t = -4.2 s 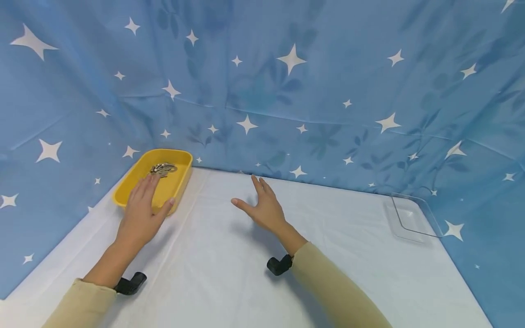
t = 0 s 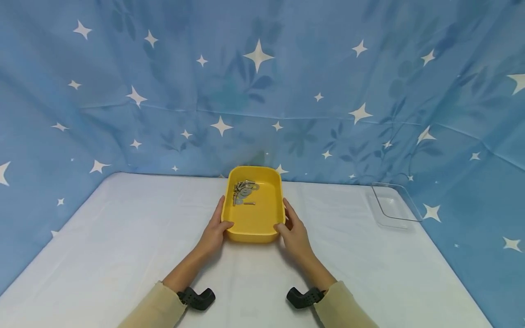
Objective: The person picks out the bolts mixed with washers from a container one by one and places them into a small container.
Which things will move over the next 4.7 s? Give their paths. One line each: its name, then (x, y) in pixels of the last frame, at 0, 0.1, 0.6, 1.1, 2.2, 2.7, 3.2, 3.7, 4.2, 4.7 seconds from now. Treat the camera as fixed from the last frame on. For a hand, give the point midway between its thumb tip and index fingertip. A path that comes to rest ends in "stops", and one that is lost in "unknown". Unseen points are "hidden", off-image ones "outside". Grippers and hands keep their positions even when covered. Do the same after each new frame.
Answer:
yellow plastic tray: (254, 203) (259, 203) (283, 204) stops
left hand: (231, 210) (236, 210) (259, 210) (258, 195) stops
right hand: (285, 211) (290, 212) (313, 212) (315, 213) (317, 203) (303, 185) (288, 187) (284, 188) (280, 188) (271, 186)

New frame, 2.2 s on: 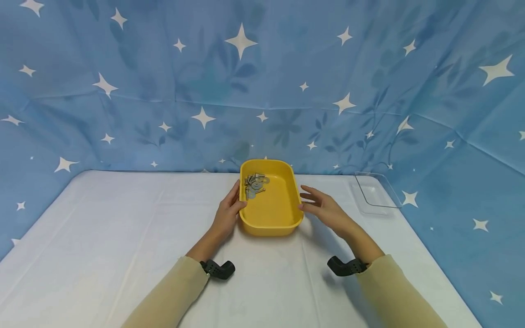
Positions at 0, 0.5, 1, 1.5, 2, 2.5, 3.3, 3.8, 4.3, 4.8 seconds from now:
silver bolt: (261, 191) (261, 191) (261, 191) hidden hidden hidden hidden (252, 182) (254, 183) (262, 179)
right hand: (304, 195) (290, 178) (275, 181) (270, 181) (267, 181) (257, 180) (249, 184) (249, 184) (253, 184) (262, 180)

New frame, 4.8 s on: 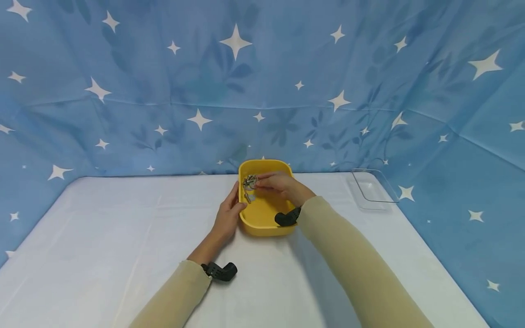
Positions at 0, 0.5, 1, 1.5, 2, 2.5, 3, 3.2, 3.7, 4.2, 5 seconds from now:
small clear plastic container: (372, 190) (372, 190) (372, 190) (372, 190) (372, 190) (372, 190) (364, 190) (359, 191) (351, 193) stops
silver bolt: (260, 179) (282, 169) (312, 168) (343, 169) (362, 169) (367, 178) (356, 179) (351, 181) (343, 184) stops
right hand: (260, 180) (281, 170) (310, 167) (341, 168) (363, 169) (368, 177) (357, 179) (352, 180) (345, 183) stops

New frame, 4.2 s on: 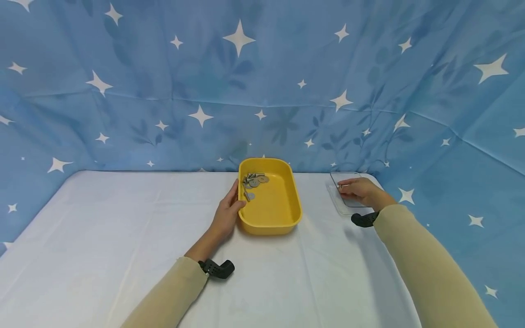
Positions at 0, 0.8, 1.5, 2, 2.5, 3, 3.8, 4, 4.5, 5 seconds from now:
right hand: (343, 187) (343, 187) (346, 183) (330, 166) (291, 172) (265, 186) (251, 192) (250, 192) (250, 191) (247, 188)

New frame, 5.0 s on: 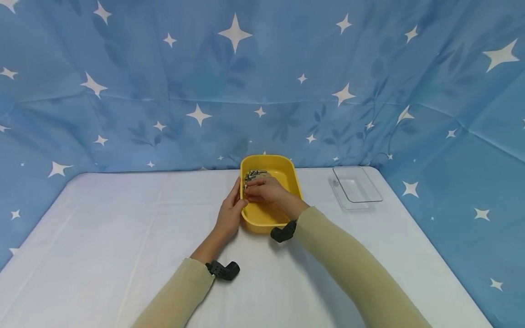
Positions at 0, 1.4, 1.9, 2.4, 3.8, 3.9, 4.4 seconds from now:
silver bolt: (249, 189) (278, 173) (304, 168) (334, 167) (345, 180) (345, 181) (335, 185)
right hand: (249, 187) (276, 174) (305, 169) (333, 167) (346, 182) stops

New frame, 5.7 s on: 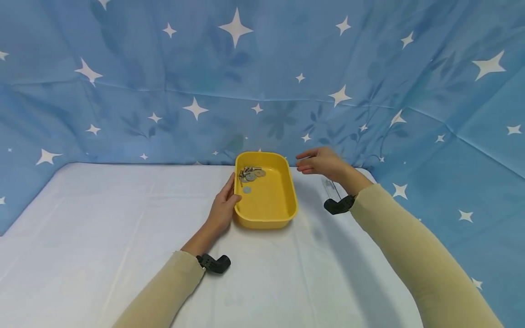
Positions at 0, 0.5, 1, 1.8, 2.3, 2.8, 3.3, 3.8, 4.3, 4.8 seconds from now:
silver bolt: hidden hidden hidden hidden hidden (243, 176) (244, 174) (259, 169) (276, 163) (304, 164)
right hand: (301, 160) (271, 165) (254, 170) (245, 175) (244, 176) (243, 176) (242, 175) (257, 172) (274, 167) (301, 165)

